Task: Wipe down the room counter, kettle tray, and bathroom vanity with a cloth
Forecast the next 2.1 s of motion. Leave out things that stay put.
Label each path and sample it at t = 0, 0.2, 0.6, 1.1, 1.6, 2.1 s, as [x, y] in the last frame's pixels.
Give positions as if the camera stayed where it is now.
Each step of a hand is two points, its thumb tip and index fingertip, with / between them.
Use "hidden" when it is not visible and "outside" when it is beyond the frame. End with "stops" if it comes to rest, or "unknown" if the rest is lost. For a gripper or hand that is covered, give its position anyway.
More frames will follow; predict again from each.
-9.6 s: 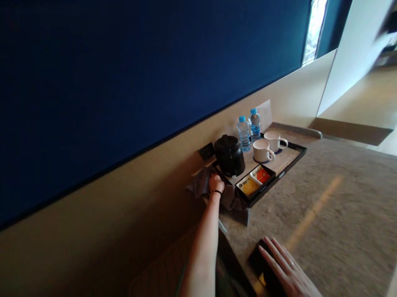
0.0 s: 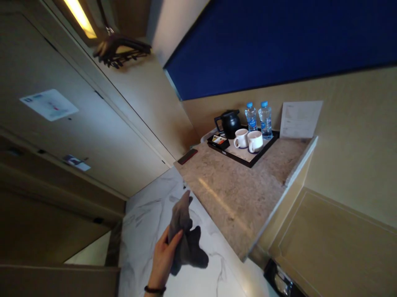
gray cloth: [185, 235] [223, 211] [245, 195] [282, 146] [258, 179] [203, 188]
white printed card: [300, 120] [300, 120] [300, 120] [300, 120] [300, 120] [275, 161]
left hand: [182, 233]/[182, 223] [223, 235]/[222, 214] [249, 213]/[252, 197] [288, 150]/[285, 146] [257, 193]/[259, 180] [196, 205]/[201, 194]

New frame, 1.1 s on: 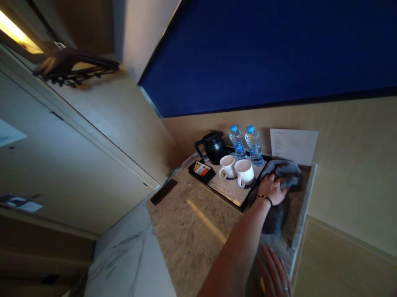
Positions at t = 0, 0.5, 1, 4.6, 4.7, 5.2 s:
gray cloth: [280, 181] [258, 244] [182, 255] [194, 195] [208, 199] [186, 193]
white printed card: [293, 146] [293, 146] [273, 201] [288, 153] [285, 150] [286, 149]
left hand: [290, 189]/[284, 180] [260, 274]/[260, 245] [171, 290]/[179, 267] [184, 203]/[195, 190] [200, 213]/[212, 197] [180, 197]/[188, 187]
right hand: [258, 276]/[257, 257] [261, 296]/[260, 272] [255, 224]/[265, 205] [278, 136]/[284, 133] [278, 139]/[284, 134] [264, 149]/[276, 137]

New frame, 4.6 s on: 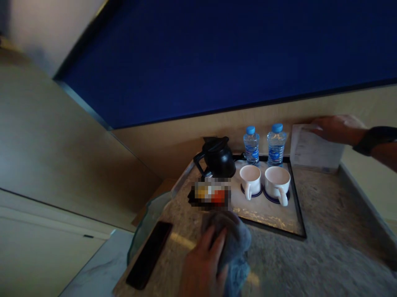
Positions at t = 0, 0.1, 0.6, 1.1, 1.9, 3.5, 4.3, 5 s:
gray cloth: [230, 241] [257, 239] [204, 240] [181, 142] [194, 182] [209, 181] [165, 203] [167, 194]
white mug: [251, 181] [251, 181] [251, 181] [251, 181] [250, 185] [266, 189] [252, 186] [252, 184]
left hand: [220, 265]/[226, 231] [255, 271]/[262, 233] [197, 252]/[202, 226] [181, 151]/[186, 133] [197, 170]/[203, 167] [204, 174]/[219, 179] [157, 195]/[172, 196] [163, 193]/[175, 189]
right hand: [309, 131]/[315, 126] [313, 133]/[319, 127] [318, 146]/[317, 131] [259, 180]/[255, 167] [235, 176]/[239, 165] [238, 184]/[260, 164] [239, 182]/[243, 171] [240, 181]/[244, 167]

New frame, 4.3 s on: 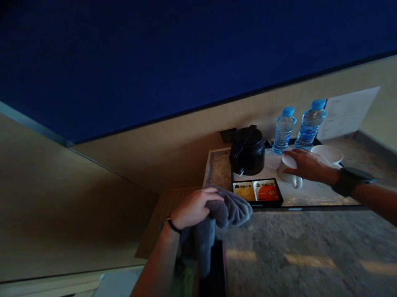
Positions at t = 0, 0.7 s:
gray cloth: [220, 214] [214, 203]
left hand: [204, 208]/[224, 204] [209, 204]/[220, 195]

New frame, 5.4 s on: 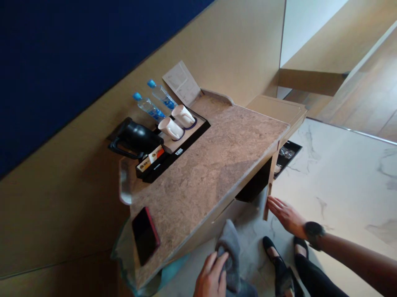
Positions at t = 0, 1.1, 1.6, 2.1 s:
gray cloth: [231, 252] [254, 237] outside outside
wooden cabinet door: [270, 183] [290, 192] [274, 185] [274, 185]
wooden cabinet door: [208, 227] [206, 231] [232, 253] [236, 268]
left hand: [217, 271]/[227, 254] [244, 202]/[242, 194] [278, 286]/[268, 259] [189, 292]/[188, 269]
right hand: [278, 211]/[265, 204] [322, 225]/[307, 211] [285, 242]/[269, 231] [274, 289]/[261, 271]

